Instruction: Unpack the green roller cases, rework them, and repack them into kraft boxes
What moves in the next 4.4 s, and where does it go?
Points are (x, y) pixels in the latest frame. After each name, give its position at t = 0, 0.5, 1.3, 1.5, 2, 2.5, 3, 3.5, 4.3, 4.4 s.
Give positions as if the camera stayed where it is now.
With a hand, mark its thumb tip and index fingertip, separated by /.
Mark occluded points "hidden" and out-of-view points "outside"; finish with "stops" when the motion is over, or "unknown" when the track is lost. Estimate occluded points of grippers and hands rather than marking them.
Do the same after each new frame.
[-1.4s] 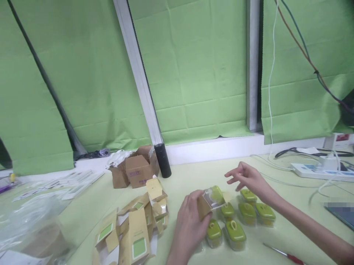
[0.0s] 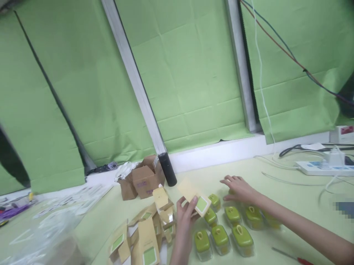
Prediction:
small kraft box: (195, 199) (196, 183) (190, 192) stops
green roller case: (202, 241) (202, 241) (202, 241) (198, 258) (193, 255) (182, 241) (208, 220) (273, 204) hidden hidden
green roller case: (220, 236) (220, 236) hidden hidden hidden (202, 247) (228, 229) (293, 213) hidden hidden
green roller case: (210, 216) (210, 216) (210, 216) (210, 216) (210, 216) (210, 216) (210, 216) (211, 210) (213, 200) (216, 197)
green roller case: (214, 200) (214, 200) (214, 200) (214, 200) (214, 200) (214, 200) (214, 200) (214, 200) (214, 183) (214, 184)
clear plastic cover: (204, 253) (204, 253) hidden hidden hidden (195, 257) (187, 238) hidden hidden hidden
clear plastic cover: (211, 224) (211, 224) (211, 224) (211, 224) (211, 224) (211, 224) (211, 224) (211, 221) (210, 216) (210, 218)
left hand: (196, 196)/(190, 195) (193, 178)/(198, 184) (199, 210)/(187, 191) outside/(202, 217) outside/(200, 221) outside/(202, 233) (201, 234)/(190, 215) unknown
right hand: (222, 195)/(216, 183) (205, 185)/(196, 186) (202, 258)/(203, 234) (201, 251)/(205, 241) (203, 239)/(211, 241) (200, 213)/(208, 223) (215, 198)/(224, 206) (268, 188)/(280, 196) (210, 183)/(208, 178) (212, 188)/(210, 184)

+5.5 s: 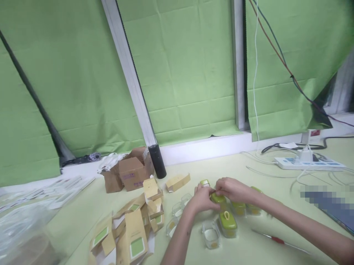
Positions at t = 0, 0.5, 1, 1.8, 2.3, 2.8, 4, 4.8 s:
green roller case: (227, 220) (227, 218) (243, 226) (252, 235) stops
green roller case: (239, 205) (239, 205) (239, 205) (230, 204) (227, 185) (233, 198) stops
green roller case: (253, 207) (253, 207) (253, 207) (253, 207) (253, 207) (253, 207) (255, 198) (255, 194)
green roller case: (222, 184) (222, 184) (222, 184) (222, 184) (224, 183) (225, 181) (237, 180) (237, 180)
clear plastic cover: (230, 232) (228, 229) (220, 226) stops
clear plastic cover: (240, 211) hidden hidden (229, 213) stops
left hand: (222, 206)/(217, 201) (238, 239)/(225, 216) (222, 207)/(222, 192) (240, 216)/(228, 203) (235, 217)/(224, 194) unknown
right hand: (215, 194)/(219, 195) (220, 208)/(224, 207) (237, 210)/(237, 213) (230, 195)/(230, 201) (229, 176)/(230, 181) (219, 180)/(216, 176) (249, 195)/(253, 196) (271, 227)/(272, 229)

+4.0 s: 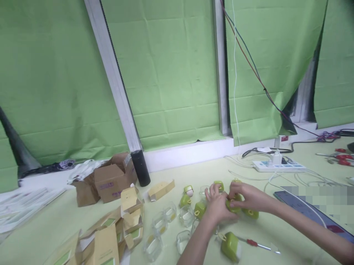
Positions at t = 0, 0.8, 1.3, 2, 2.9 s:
green roller case: (231, 246) (231, 246) (231, 246) (231, 254) (191, 248)
metal pry tool with red grip: (252, 243) (254, 241) (267, 233) (248, 217) hidden
white roller: (230, 250) (230, 250) (230, 250) hidden (197, 259)
left hand: (243, 219)/(232, 200) (205, 229)/(199, 212) (171, 192)/(168, 185) outside/(232, 244) (193, 246)/(200, 245)
right hand: (227, 201)/(231, 201) (247, 232)/(248, 234) (264, 231)/(266, 237) (244, 205)/(245, 219) unknown

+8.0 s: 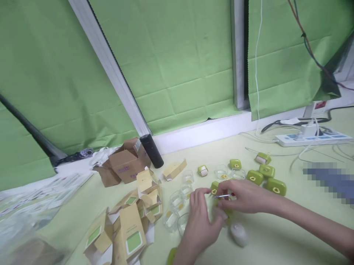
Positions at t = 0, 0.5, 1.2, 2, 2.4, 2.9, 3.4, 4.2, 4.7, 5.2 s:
green roller case: (210, 187) (227, 205) (200, 205) (202, 213) (206, 220) (229, 209) (212, 214) (192, 215) (191, 215) (196, 215)
metal pry tool with red grip: (228, 196) (227, 200) (219, 213) hidden hidden hidden (226, 207) hidden hidden hidden
clear plastic cover: (196, 224) (186, 225) hidden hidden hidden (192, 222) stops
pale pink roller: hidden (220, 211) (200, 214) (212, 221) (219, 229) (226, 239) hidden hidden (213, 246) (213, 246)
left hand: (215, 211)/(212, 193) (190, 239)/(193, 238) (192, 196)/(202, 201) (209, 211)/(202, 202) (223, 229)/(203, 206) (235, 254)/(219, 213) (217, 227)/(208, 203) (184, 205)/(193, 199) (182, 209)/(191, 197) (190, 213)/(192, 197)
right hand: (222, 203)/(221, 202) (228, 212)/(218, 200) (210, 205)/(228, 220) (206, 210)/(221, 237) (212, 217)/(240, 235) (230, 210)/(233, 210) (212, 227)/(216, 213) (198, 214)/(202, 222) (195, 213)/(205, 220) (192, 215)/(209, 216)

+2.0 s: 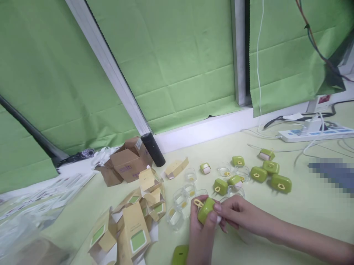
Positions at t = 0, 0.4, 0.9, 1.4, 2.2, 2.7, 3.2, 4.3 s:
green roller case: (207, 211) (211, 218) (234, 205) (217, 212) (196, 212) (195, 213) (200, 213) hidden
pale pink roller: (217, 218) (224, 226) (231, 236) hidden hidden (219, 244) stops
left hand: (214, 208)/(206, 199) (229, 226)/(207, 203) (241, 251)/(223, 210) (223, 225)/(212, 200) (188, 203)/(196, 196) (186, 207)/(195, 195) (194, 211)/(196, 195) unknown
right hand: (211, 207)/(226, 234) (218, 215)/(247, 232) (235, 207)/(238, 206) (218, 224)/(221, 210) (203, 211)/(206, 219) (199, 210)/(210, 217) (196, 213)/(213, 214) (229, 179)/(225, 176)

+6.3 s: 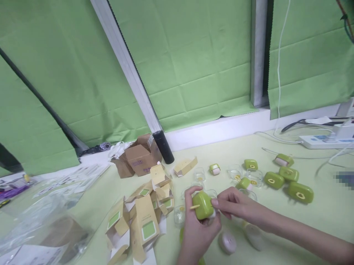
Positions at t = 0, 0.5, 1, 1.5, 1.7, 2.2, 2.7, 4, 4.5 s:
green roller case: (202, 205) (213, 180) (226, 189) (208, 184) (203, 209) (189, 206) (195, 208) (184, 213) hidden
metal pry tool with red grip: (222, 195) (226, 187) (229, 180) (224, 190) (226, 213) (224, 214) (216, 213) hidden (238, 167)
white roller: hidden (205, 200) (200, 206) (177, 242) stops
left hand: (219, 213)/(201, 193) (211, 205)/(202, 196) (204, 208)/(197, 200) (180, 236)/(176, 219) (210, 223)/(196, 194) (193, 209)/(189, 197) (195, 213)/(191, 198) (192, 217)/(183, 202) unknown
right hand: (209, 206)/(227, 216) (213, 178)/(219, 185) (222, 187)/(225, 183) (212, 194)/(218, 196) (207, 218)/(212, 218) (213, 204)/(218, 215) (212, 213)/(218, 221) (205, 209)/(221, 210) (234, 172)/(236, 174)

